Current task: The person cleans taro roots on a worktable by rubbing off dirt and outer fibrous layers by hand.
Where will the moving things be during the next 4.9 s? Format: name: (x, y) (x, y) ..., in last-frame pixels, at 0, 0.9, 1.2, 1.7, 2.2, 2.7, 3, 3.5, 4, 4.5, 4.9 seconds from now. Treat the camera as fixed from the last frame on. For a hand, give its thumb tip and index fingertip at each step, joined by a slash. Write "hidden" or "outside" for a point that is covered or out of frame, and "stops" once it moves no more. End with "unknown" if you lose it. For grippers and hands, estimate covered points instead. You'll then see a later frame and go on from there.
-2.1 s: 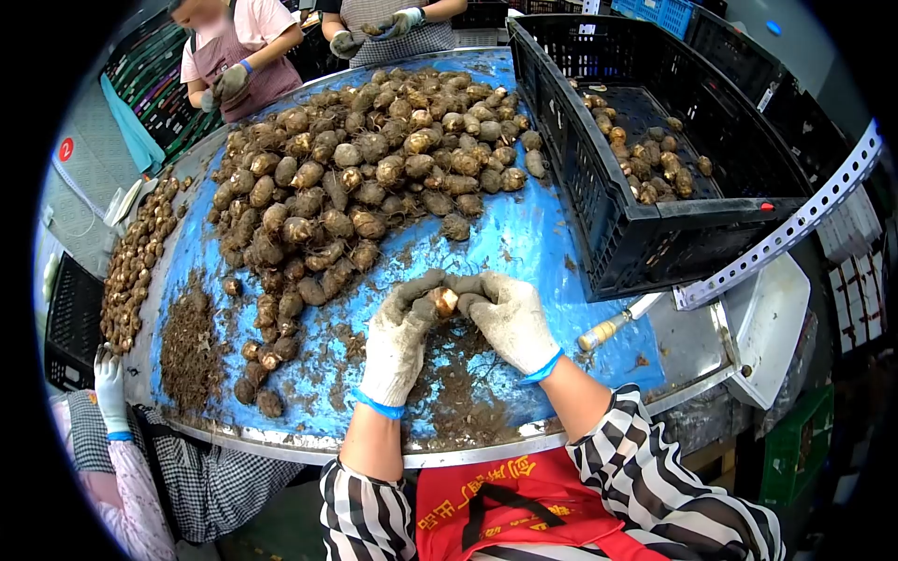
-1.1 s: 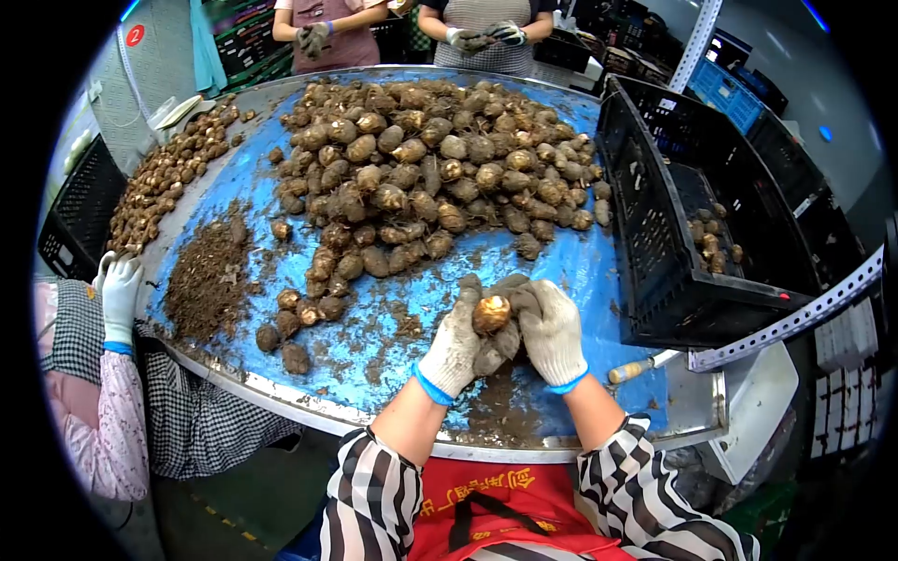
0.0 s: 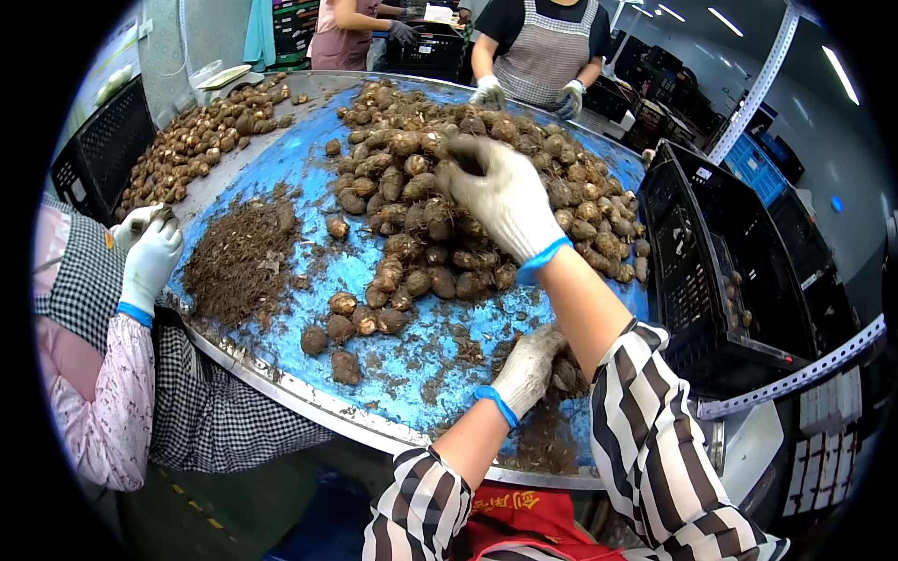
left hand: (565, 328)/(574, 324) (588, 354)/(590, 324) (595, 349)/(594, 336) (587, 349)/(575, 333) (603, 366)/(589, 333) (602, 376)/(593, 338) (591, 346)/(577, 315) (589, 346)/(578, 321) (595, 352)/(580, 334) (592, 353)/(578, 325) (578, 358)/(570, 327)
right hand: (439, 177)/(455, 141) (597, 352)/(597, 329) (609, 351)/(602, 340) (599, 356)/(593, 337) (613, 351)/(606, 333) (603, 357)/(597, 347) (602, 354)/(600, 335) (593, 356)/(590, 337) (603, 353)/(595, 340) (603, 355)/(595, 336) (602, 356)/(604, 341)

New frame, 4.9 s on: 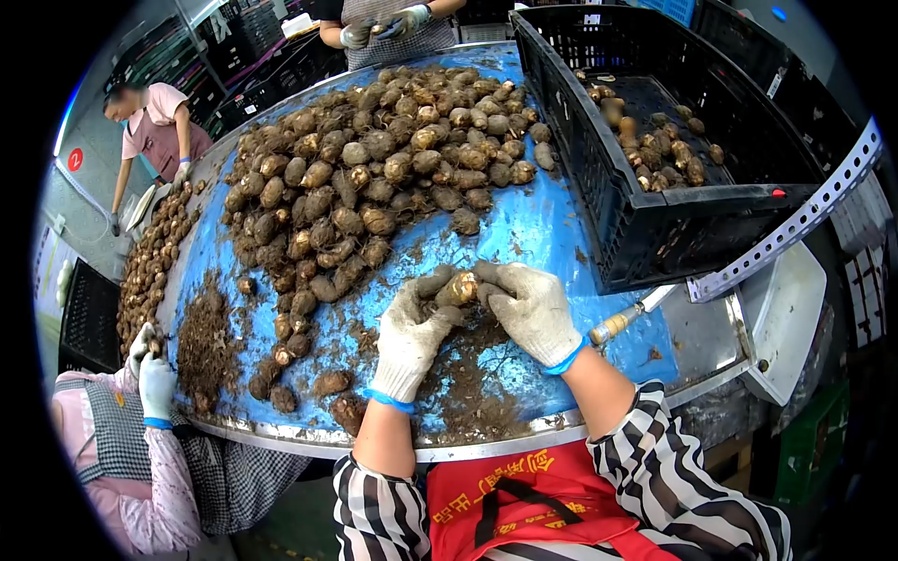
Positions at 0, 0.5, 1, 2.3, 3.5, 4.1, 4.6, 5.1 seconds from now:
muddy oval taro: (457, 290) (454, 290) (456, 295) (460, 287) (455, 302) (466, 304) (451, 318) (454, 296)
left hand: (456, 308)/(442, 276) (451, 308)/(438, 275) (453, 307)/(437, 276) (465, 301)/(447, 263) (424, 294)/(453, 274) (449, 295)/(446, 273) (423, 292)/(432, 290) (437, 300)/(442, 286)
right hand: (484, 294)/(481, 276) (490, 300)/(481, 285) (471, 300)/(464, 285) (477, 301)/(478, 276) (475, 313)/(452, 275) (464, 302)/(462, 292) (461, 331)/(449, 298) (470, 315)/(458, 274)

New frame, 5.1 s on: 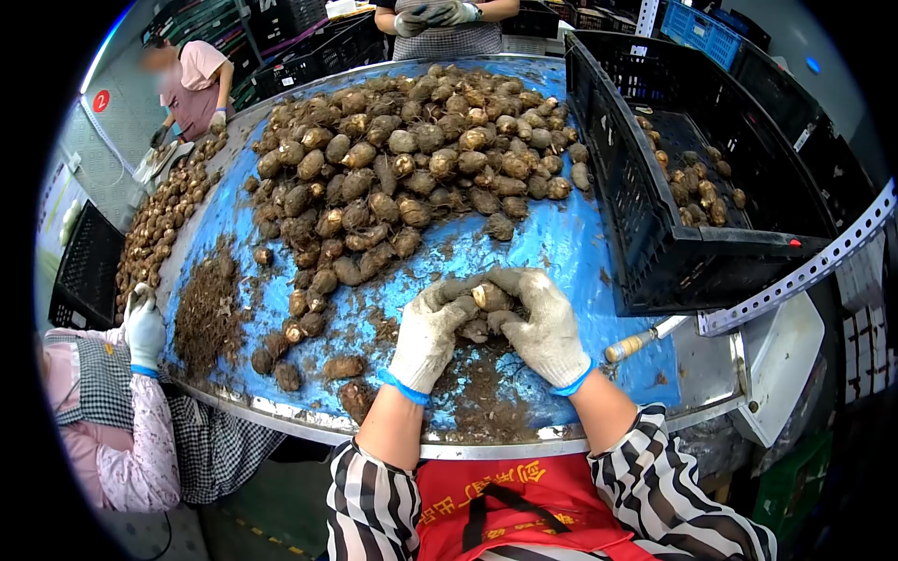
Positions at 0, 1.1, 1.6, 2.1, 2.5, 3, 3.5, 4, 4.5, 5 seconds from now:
muddy oval taro: (488, 297) (387, 332) hidden hidden hidden hidden hidden hidden hidden hidden
elongated brown taro: (344, 367) (344, 367) (339, 367) (357, 301) (487, 268) (486, 289) (493, 292) (433, 271) (489, 284) (472, 273)
left hand: (469, 299)/(475, 286) (496, 317)/(498, 299) (520, 318)/(519, 296) (498, 315)/(494, 291) (439, 277)/(461, 263) (481, 290)/(491, 272) (487, 295)/(495, 279) (417, 286)/(457, 260) (476, 295)/(492, 271) (469, 287)/(466, 265)
right hand: (501, 317)/(498, 276) (370, 318)/(358, 296) (326, 364)/(324, 344) (362, 310)/(359, 284) (500, 284)/(499, 250) (515, 299)/(508, 274) (522, 288)/(507, 273) (494, 311)/(480, 302) (514, 292)/(508, 277) (509, 305)/(494, 296)

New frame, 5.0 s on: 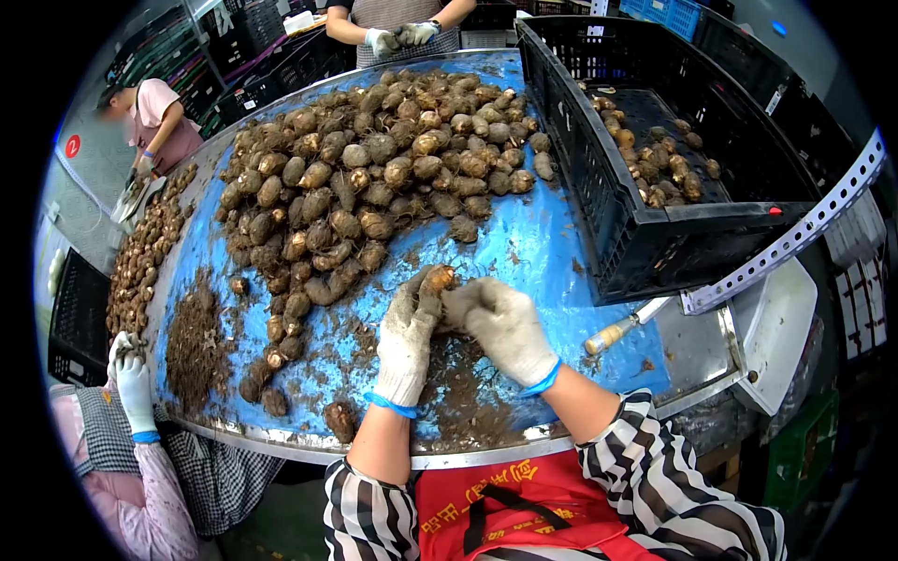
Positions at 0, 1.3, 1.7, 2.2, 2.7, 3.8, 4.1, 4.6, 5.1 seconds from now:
elongated brown taro: (438, 280) (460, 297) (486, 314) (464, 300) (429, 286) (451, 291) (441, 301) (443, 299) (456, 304)
left hand: (432, 296)/(430, 273) (456, 316)/(445, 282) (471, 327)/(467, 286) (455, 313)/(454, 286) (414, 295)/(429, 278) (443, 305)/(445, 273) (445, 305)/(443, 287) (417, 300)/(445, 288) (434, 309)/(450, 280)
right hand: (475, 310)/(459, 302) (484, 285)/(468, 272) (489, 283)/(476, 275) (482, 285)/(469, 276) (460, 326)/(453, 317) (473, 303)/(464, 278) (472, 307)/(462, 286) (466, 314)/(455, 278) (494, 285)/(479, 281)

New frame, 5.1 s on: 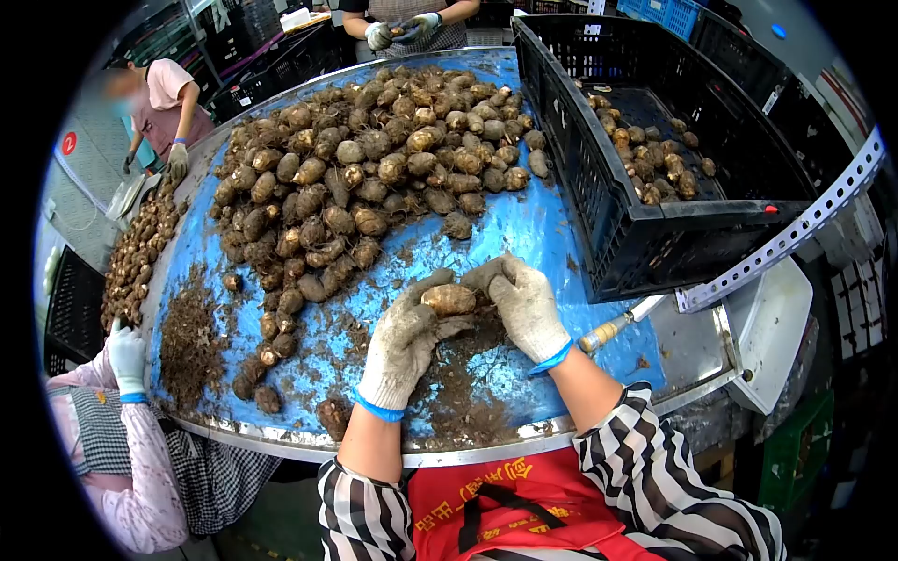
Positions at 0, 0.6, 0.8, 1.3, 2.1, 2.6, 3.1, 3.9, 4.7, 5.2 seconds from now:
elongated brown taro: (449, 300) (444, 301) (408, 286) (447, 294) (440, 297) (385, 402) hidden hidden hidden hidden
reddish-brown tapered taro: (334, 417) (334, 417) (334, 417) (334, 417) (334, 417) (334, 417) (334, 417) (475, 280) (441, 268) (458, 278)
left hand: (428, 305)/(444, 276) (424, 298)/(441, 293) (393, 286)/(410, 272) (424, 296)/(437, 277) (434, 298)/(444, 285) (356, 401)/(388, 380) (240, 349)/(228, 320) (477, 302)/(458, 245) (447, 284)/(430, 246) (473, 295)/(443, 257)
right hand: (488, 282)/(473, 277) (475, 302)/(463, 282) (469, 317)/(450, 311) (452, 309)/(459, 304) (467, 307)/(467, 296) (445, 346)/(437, 338) (444, 340)/(436, 334) (484, 276)/(478, 250) (480, 300)/(478, 295) (490, 282)/(485, 266)

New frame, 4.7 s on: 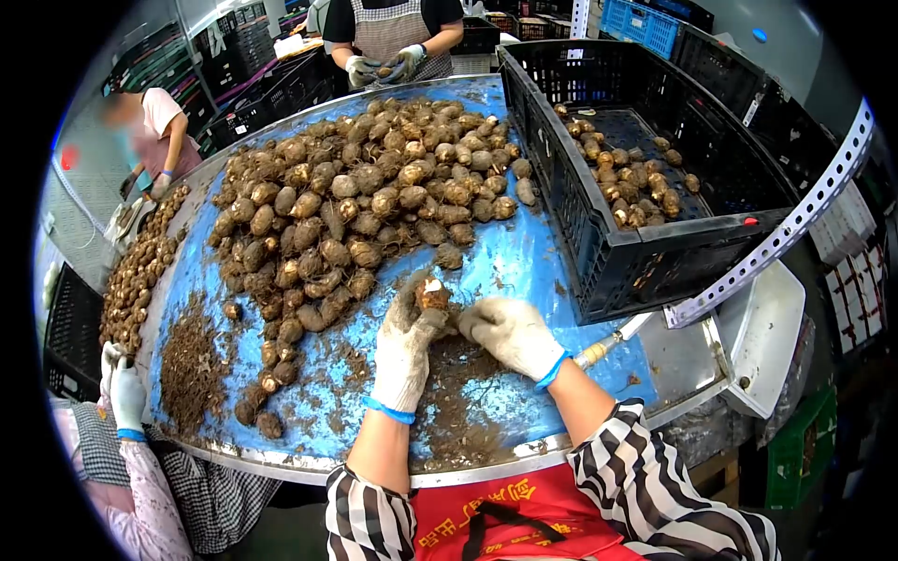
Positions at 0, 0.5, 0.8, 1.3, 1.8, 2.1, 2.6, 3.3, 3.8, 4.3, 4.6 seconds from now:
reddish-brown tapered taro: (434, 297) (450, 307) (434, 299) (458, 315) (468, 319) (451, 309) (463, 319) (469, 337) (424, 301) (447, 309) (448, 310)
left hand: (440, 313)/(423, 277) (464, 323)/(436, 287) (430, 300)/(424, 279) (448, 313)/(447, 294) (456, 318)/(456, 297) (432, 310)/(442, 287) (452, 316)/(458, 298) (463, 331)/(463, 321) (402, 304)/(413, 280) (433, 305)/(426, 283) (465, 337)/(441, 278)
right hand: (472, 327)/(470, 322) (481, 310)/(475, 295) (465, 335)/(461, 327) (477, 309)/(468, 289) (483, 305)/(469, 296) (475, 309)/(463, 290) (479, 305)/(468, 299) (455, 345)/(456, 277) (462, 319)/(456, 293) (470, 311)/(461, 296) (474, 311)/(464, 294)

